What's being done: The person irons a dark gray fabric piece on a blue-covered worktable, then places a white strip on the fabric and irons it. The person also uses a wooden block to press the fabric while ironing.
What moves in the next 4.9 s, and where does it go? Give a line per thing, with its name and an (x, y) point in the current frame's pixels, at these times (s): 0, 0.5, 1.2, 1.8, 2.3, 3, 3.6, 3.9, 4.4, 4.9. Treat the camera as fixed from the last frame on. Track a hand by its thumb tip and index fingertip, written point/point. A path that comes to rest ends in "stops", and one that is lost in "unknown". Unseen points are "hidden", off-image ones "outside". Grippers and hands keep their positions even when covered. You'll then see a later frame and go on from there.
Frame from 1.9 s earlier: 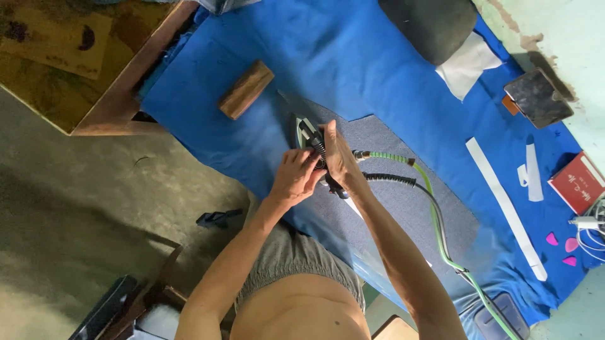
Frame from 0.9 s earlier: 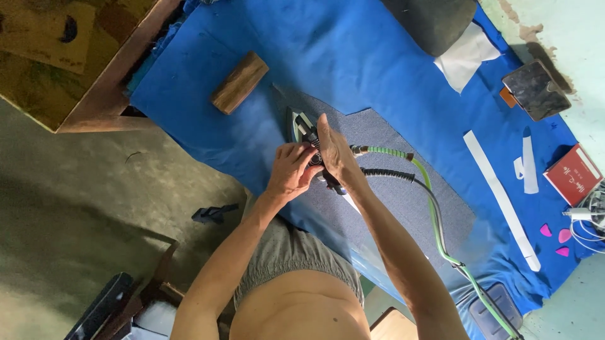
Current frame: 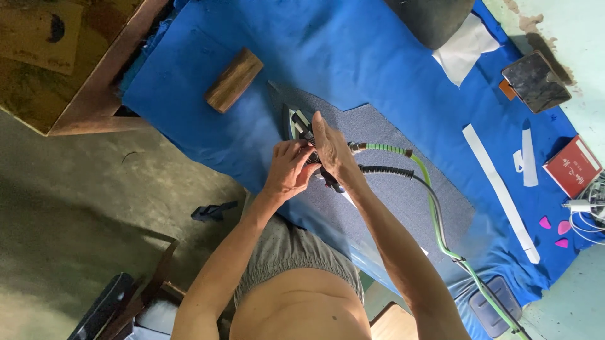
steam iron with black handle and hoses: (314, 151) (313, 151) (313, 150) (314, 149) (321, 156) (313, 137) (313, 141) (313, 142) stops
left hand: (321, 165)/(315, 150) (300, 159)/(292, 133) (314, 167)/(314, 144) (315, 165)/(310, 140) (259, 103)/(245, 81) (259, 75)/(240, 47) (270, 72)/(247, 46) (279, 110)/(273, 98) (319, 160)/(311, 145) (320, 161)/(309, 145)
right hand: (318, 119)/(314, 119) (316, 122)/(307, 128) (317, 119)/(308, 129) (317, 117)/(305, 132) (294, 145)/(310, 150) (284, 132)/(307, 138) (290, 124)/(307, 135) (324, 114)/(311, 151) stops

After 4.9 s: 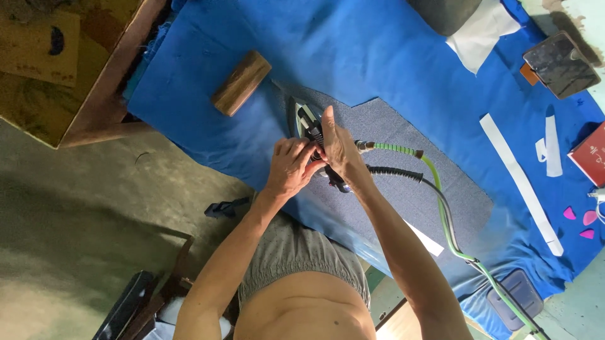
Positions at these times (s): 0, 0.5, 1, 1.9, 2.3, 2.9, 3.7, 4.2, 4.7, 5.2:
steam iron with black handle and hoses: (321, 147) (319, 147) (320, 148) (332, 165) (318, 131) (395, 212) (376, 190) (377, 196) (373, 207) (376, 207)
brown wooden block: (241, 83) (241, 83) (241, 83) (241, 78) (242, 75) (316, 149) (315, 133) (330, 151) stops
left hand: (328, 162)/(316, 146) (327, 162)/(314, 146) (325, 162)/(316, 144) (259, 78)/(237, 56) (269, 70)/(243, 41) (323, 166)/(351, 148) (340, 151)/(349, 123) (346, 162)/(350, 145) (381, 226)/(367, 206) (383, 221)/(371, 206)
right hand: (331, 114)/(318, 148) (327, 113)/(317, 148) (326, 112)/(317, 146) (302, 174)/(322, 174) (293, 131)/(311, 135) (377, 220)/(387, 215) (360, 205)/(371, 200) (352, 200)/(367, 198) (355, 199)/(367, 199) (377, 183)/(369, 205)

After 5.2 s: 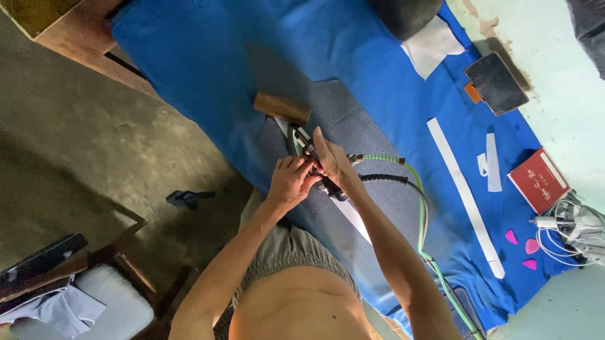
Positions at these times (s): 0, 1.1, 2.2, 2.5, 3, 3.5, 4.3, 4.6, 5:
steam iron with black handle and hoses: (317, 161) (315, 163) (316, 163) (316, 162) (316, 162) (318, 160) (324, 161) (335, 189) (375, 210)
brown wooden block: (282, 108) (282, 108) (282, 108) (282, 108) (282, 108) (282, 108) (293, 82) (308, 127) (313, 157)
left hand: (321, 177)/(313, 162) (317, 179)/(316, 160) (320, 176)/(313, 162) (319, 175)/(313, 162) (317, 177)/(310, 153) (279, 115)/(280, 96) (305, 102)/(320, 73) (318, 143)/(337, 122) (325, 174)/(344, 157)
right hand: (318, 131)/(312, 161) (308, 149)/(311, 147) (312, 132)/(311, 159) (313, 132)/(311, 159) (314, 131)/(312, 159) (296, 155)/(315, 159) (303, 167)/(314, 169) (312, 199)/(317, 196) (356, 204)/(368, 214)

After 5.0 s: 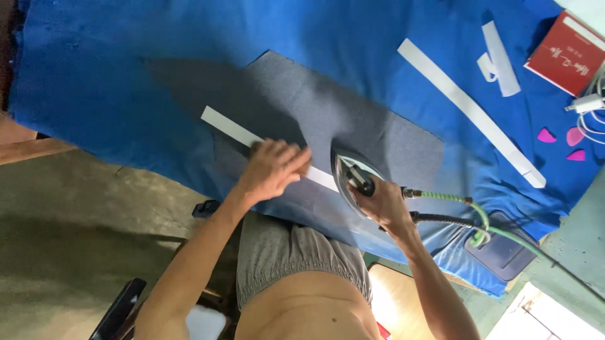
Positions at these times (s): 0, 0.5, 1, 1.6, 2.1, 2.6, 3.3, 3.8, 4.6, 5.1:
steam iron with black handle and hoses: (367, 189) (352, 189) stops
brown wooden block: (280, 159) (273, 144) (275, 148) (283, 158) stops
left hand: (299, 172)/(310, 147) (302, 156)/(300, 127) (302, 159)/(302, 132) (309, 167)/(310, 142) stops
right hand: (344, 192)/(362, 195) (338, 207)/(348, 201) (334, 204)/(344, 200) stops

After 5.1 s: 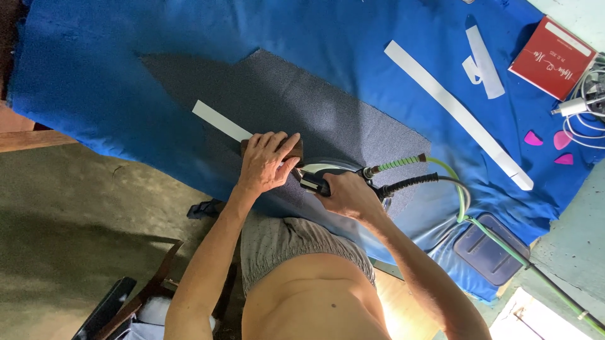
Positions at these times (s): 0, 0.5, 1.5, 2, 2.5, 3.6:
steam iron with black handle and hoses: (338, 185) (339, 187) (388, 200) (464, 224) (400, 200) (372, 201)
brown wooden block: (271, 150) (273, 150) (318, 178) (297, 155) (290, 158) (305, 161)
left hand: (297, 158)/(298, 135) (298, 160)/(300, 135) (332, 196)/(347, 176) (318, 176)/(326, 153) (310, 176)/(319, 153) (330, 175)/(331, 150)
right hand: (315, 197)/(328, 193) (317, 199)/(327, 196) (373, 205)/(387, 212) (459, 206)/(464, 229) (383, 208)/(395, 208) (353, 216)/(361, 209)

